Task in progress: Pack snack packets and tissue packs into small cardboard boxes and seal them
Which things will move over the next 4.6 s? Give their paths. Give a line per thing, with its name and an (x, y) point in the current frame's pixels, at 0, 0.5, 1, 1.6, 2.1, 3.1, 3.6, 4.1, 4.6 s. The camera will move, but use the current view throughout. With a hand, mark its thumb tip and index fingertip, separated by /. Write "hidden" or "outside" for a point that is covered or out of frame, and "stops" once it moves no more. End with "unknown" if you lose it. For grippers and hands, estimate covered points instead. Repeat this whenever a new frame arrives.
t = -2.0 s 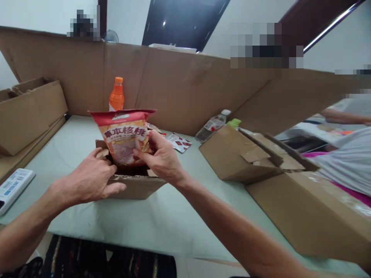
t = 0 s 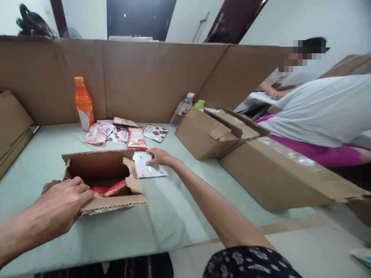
small cardboard box with torn flaps: (101, 185) (106, 190) (111, 188) (118, 186) (118, 183) (109, 183) (112, 186) (78, 199) (149, 226)
red and cream snack bag: (137, 138) (136, 138) (143, 133) (85, 177) (92, 181) (98, 176) hidden hidden hidden
white pouch with small red label: (150, 164) (150, 175) stops
left hand: (76, 201)/(92, 202) (69, 206)/(96, 198) (74, 211)/(92, 205) (83, 215)/(93, 205) (84, 217)/(91, 205) (75, 188)/(68, 166) (79, 185)/(83, 172) unknown
right hand: (149, 165)/(147, 157) (138, 140)/(143, 140) (143, 138)/(150, 138) (117, 173)/(114, 183) (108, 189)/(111, 186) (143, 193)/(127, 178) (124, 205)/(115, 176) (106, 221)/(98, 191) (201, 271)/(186, 233)

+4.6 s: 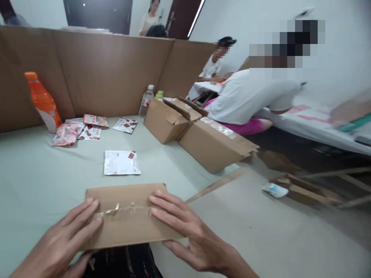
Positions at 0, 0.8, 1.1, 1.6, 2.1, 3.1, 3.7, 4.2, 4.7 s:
small cardboard box with torn flaps: (128, 215) (191, 153) stops
white pouch with small red label: (122, 163) (128, 162) (121, 165) (101, 146) (100, 144) (90, 139) (83, 139) (83, 139) hidden
small narrow cardboard box: outside outside outside outside outside (55, 169) (70, 173) (43, 177) (40, 189)
pink snack packet and white pouch bunch: (67, 134) (67, 134) (67, 134) (67, 134) (67, 134) (67, 134) (65, 143) (101, 94) hidden
left hand: (91, 232)/(114, 211) (128, 183)/(137, 168) (82, 196)/(86, 185) outside outside (51, 196)/(61, 195) (53, 200)/(64, 195) (52, 198)/(56, 203) (52, 197)/(56, 200)
right hand: (164, 238)/(150, 211) (201, 159)/(220, 146) (131, 182)/(125, 171) (109, 160)/(108, 157) (108, 159)/(106, 156) (105, 149)/(101, 145) (74, 142)/(67, 143) (104, 102)/(101, 98) unknown

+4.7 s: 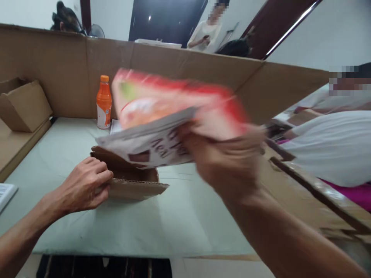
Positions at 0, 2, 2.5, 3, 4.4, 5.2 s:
white pouch with small red label: hidden (149, 150) (159, 146) (116, 149) (132, 178) (132, 178)
small narrow cardboard box: (130, 178) (134, 165) (130, 182) (127, 176) (135, 168) (127, 178)
white pouch with red squares: (169, 139) (169, 139) (169, 139) (169, 139) (159, 152) (220, 139)
left hand: (108, 182)/(108, 186) (102, 189)/(120, 194) (98, 188)/(116, 197) (101, 191)/(123, 195) (102, 187)/(123, 190) (103, 190)/(113, 199)

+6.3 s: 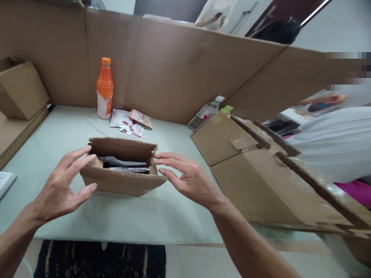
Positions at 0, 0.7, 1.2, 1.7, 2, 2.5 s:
small narrow cardboard box: (123, 168) (121, 168) (118, 167) (142, 165) (186, 152) (202, 134)
left hand: (91, 180)/(96, 157) (96, 161)/(92, 137) (94, 168)/(101, 158) (117, 163)/(121, 147) (145, 165)/(146, 145) (138, 173)/(141, 166)
right hand: (162, 168)/(151, 166) (152, 166)/(146, 141) (141, 187)/(132, 166) (158, 185)/(157, 165) (196, 162)/(201, 153) (204, 140)/(219, 135)

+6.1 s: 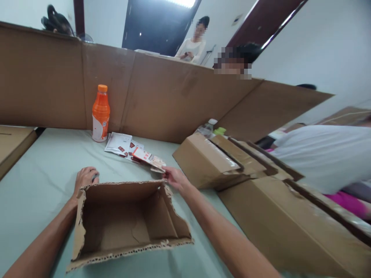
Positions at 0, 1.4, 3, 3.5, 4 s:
orange nut snack packet: (149, 160) (148, 163) (228, 170) (169, 215) (115, 240)
left hand: (100, 176)/(98, 172) (99, 176)/(98, 172) (90, 162)/(89, 158) (102, 257)/(104, 254) (92, 259)/(87, 262)
right hand: (159, 161)/(158, 160) (162, 183)/(154, 176) (236, 200)/(222, 188) (199, 222)/(180, 221) (147, 231)/(145, 247)

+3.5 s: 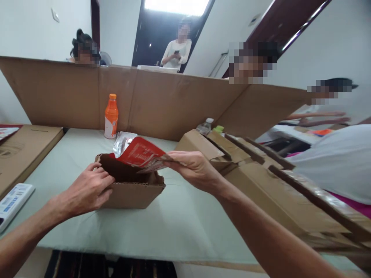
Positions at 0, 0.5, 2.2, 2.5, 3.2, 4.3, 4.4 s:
small cardboard box with ragged edges: (129, 183) (128, 183) (131, 183) (131, 182) (130, 181) (131, 190) (131, 190)
orange nut snack packet: (144, 154) (119, 182) (132, 190) hidden hidden hidden hidden
white pouch with red squares: (123, 142) (123, 142) (145, 126) (140, 140) (125, 178) (123, 188) (123, 188)
left hand: (111, 186)/(112, 187) (105, 186)/(103, 187) (107, 196)/(114, 201) (107, 194)/(115, 200) (111, 193)/(114, 200) (117, 201)/(119, 201) (119, 198)/(121, 200)
right hand: (162, 162)/(155, 167) (140, 183)/(138, 192) (150, 131)/(152, 131) (158, 149)/(155, 149) (145, 178)/(140, 183) (138, 146)/(144, 148) (137, 144)/(142, 144)

